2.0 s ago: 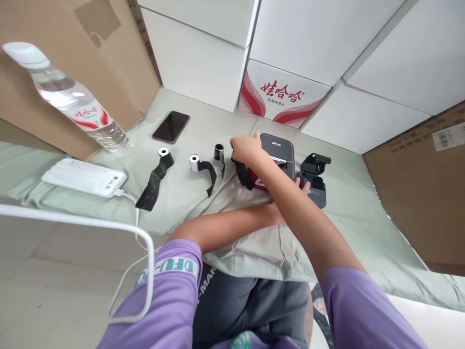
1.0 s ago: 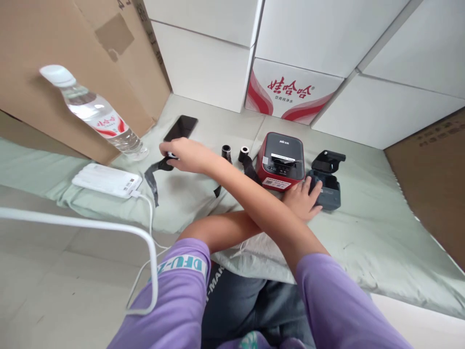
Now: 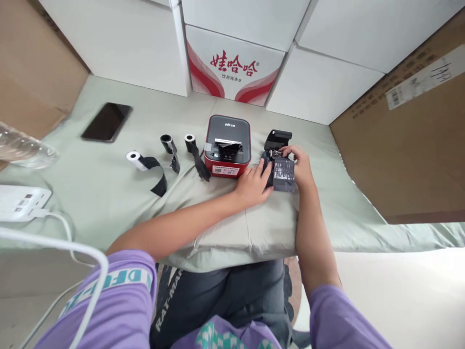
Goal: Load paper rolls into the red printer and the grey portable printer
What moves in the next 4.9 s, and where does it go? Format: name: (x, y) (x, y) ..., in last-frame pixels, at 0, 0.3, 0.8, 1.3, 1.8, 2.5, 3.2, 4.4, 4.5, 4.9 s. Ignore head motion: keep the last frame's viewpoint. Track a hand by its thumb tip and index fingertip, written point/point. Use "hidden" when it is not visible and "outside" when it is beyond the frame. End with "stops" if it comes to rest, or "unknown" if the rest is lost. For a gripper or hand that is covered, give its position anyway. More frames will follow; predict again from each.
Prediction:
left hand: (270, 186)/(269, 163) (271, 186)/(269, 163) (269, 186)/(269, 162) (271, 184)/(280, 173) (271, 185)/(277, 165) (271, 185)/(277, 162) (270, 185)/(273, 159) (211, 152)/(211, 116) (209, 151)/(204, 113) (211, 151)/(206, 111)
right hand: (280, 160)/(284, 159) (276, 162)/(277, 157) (327, 144)/(304, 135) (299, 143)/(288, 141) (286, 161)/(280, 147) (283, 165)/(278, 146) (283, 163)/(281, 144) (288, 150)/(288, 145) stops

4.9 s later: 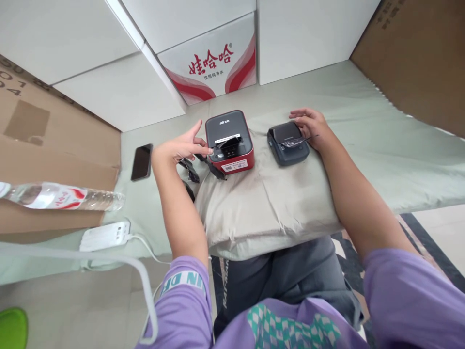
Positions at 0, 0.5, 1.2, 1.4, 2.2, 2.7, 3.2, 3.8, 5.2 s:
thick white paper roll with dark tail: hidden (228, 143) (231, 140) (230, 137) (231, 140) (229, 136) (231, 138) (232, 139) (136, 158)
left hand: (213, 155)/(200, 120) (216, 154)/(213, 131) (237, 161)/(227, 130) (236, 150)/(228, 137) (234, 151)/(235, 135) (233, 145)/(230, 136) unknown

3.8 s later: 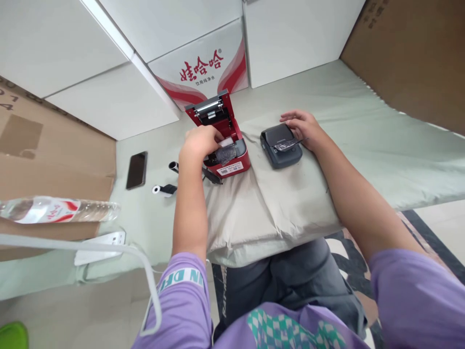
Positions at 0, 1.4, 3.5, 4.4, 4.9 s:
thick white paper roll with dark tail: (225, 143) (130, 167) hidden (144, 172) (144, 172)
black paper roll: hidden (179, 169) (174, 165) (176, 159) (181, 163)
left hand: (224, 148)/(226, 143) (129, 166)/(126, 156) (175, 160)/(176, 152) (183, 154)/(182, 145) (185, 163)/(187, 155)

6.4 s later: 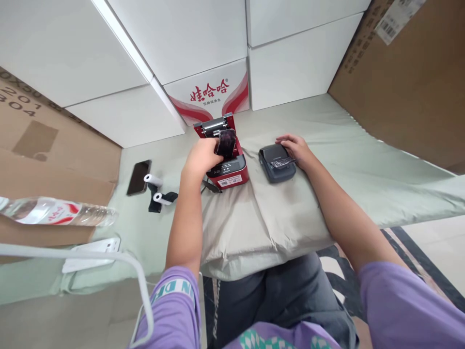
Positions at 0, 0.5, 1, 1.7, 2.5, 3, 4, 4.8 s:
black paper roll: (225, 145) (223, 144) (223, 150) (228, 160) hidden hidden hidden hidden
left hand: (221, 159)/(224, 153) (224, 156)/(223, 150) (226, 156)/(223, 159) (227, 167)/(230, 170) (210, 143)/(210, 143) (215, 140)/(212, 139) (217, 138)/(216, 142) (217, 138)/(215, 142)
right hand: (280, 143)/(277, 140) (280, 143)/(276, 140) (280, 143)/(277, 140) (227, 105)/(222, 105) (226, 141)/(224, 129) (224, 139)/(227, 135) (221, 133)/(229, 136) (221, 133)/(231, 135)

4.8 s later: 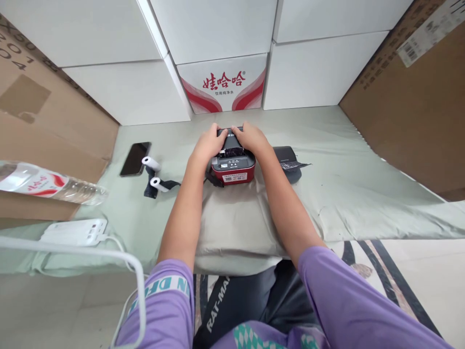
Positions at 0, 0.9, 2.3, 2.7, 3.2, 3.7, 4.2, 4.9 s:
left hand: (227, 131)/(224, 134) (226, 131)/(222, 132) (272, 178)/(269, 161) (267, 179)/(269, 167) (266, 177)/(270, 170) (265, 178)/(272, 170) (266, 178)/(273, 170) (273, 181)/(273, 168)
right hand: (232, 126)/(240, 130) (236, 124)/(242, 132) (295, 136)/(286, 144) (296, 135)/(286, 143) (296, 135)/(286, 143) (295, 135)/(286, 143) (296, 134)/(287, 143) (294, 137)/(288, 142)

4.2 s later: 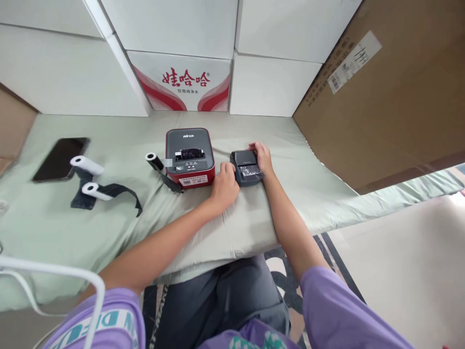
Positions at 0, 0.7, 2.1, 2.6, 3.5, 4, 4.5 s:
paper roll with long black printed tail: hidden hidden (245, 159) (245, 160) (246, 160) (247, 161) (251, 148)
right hand: (256, 139)/(249, 146) (254, 142)/(250, 145) (247, 162)/(242, 158) (246, 164)/(244, 159) (246, 160)/(241, 160) (246, 163)/(243, 161) (253, 153)/(251, 147)

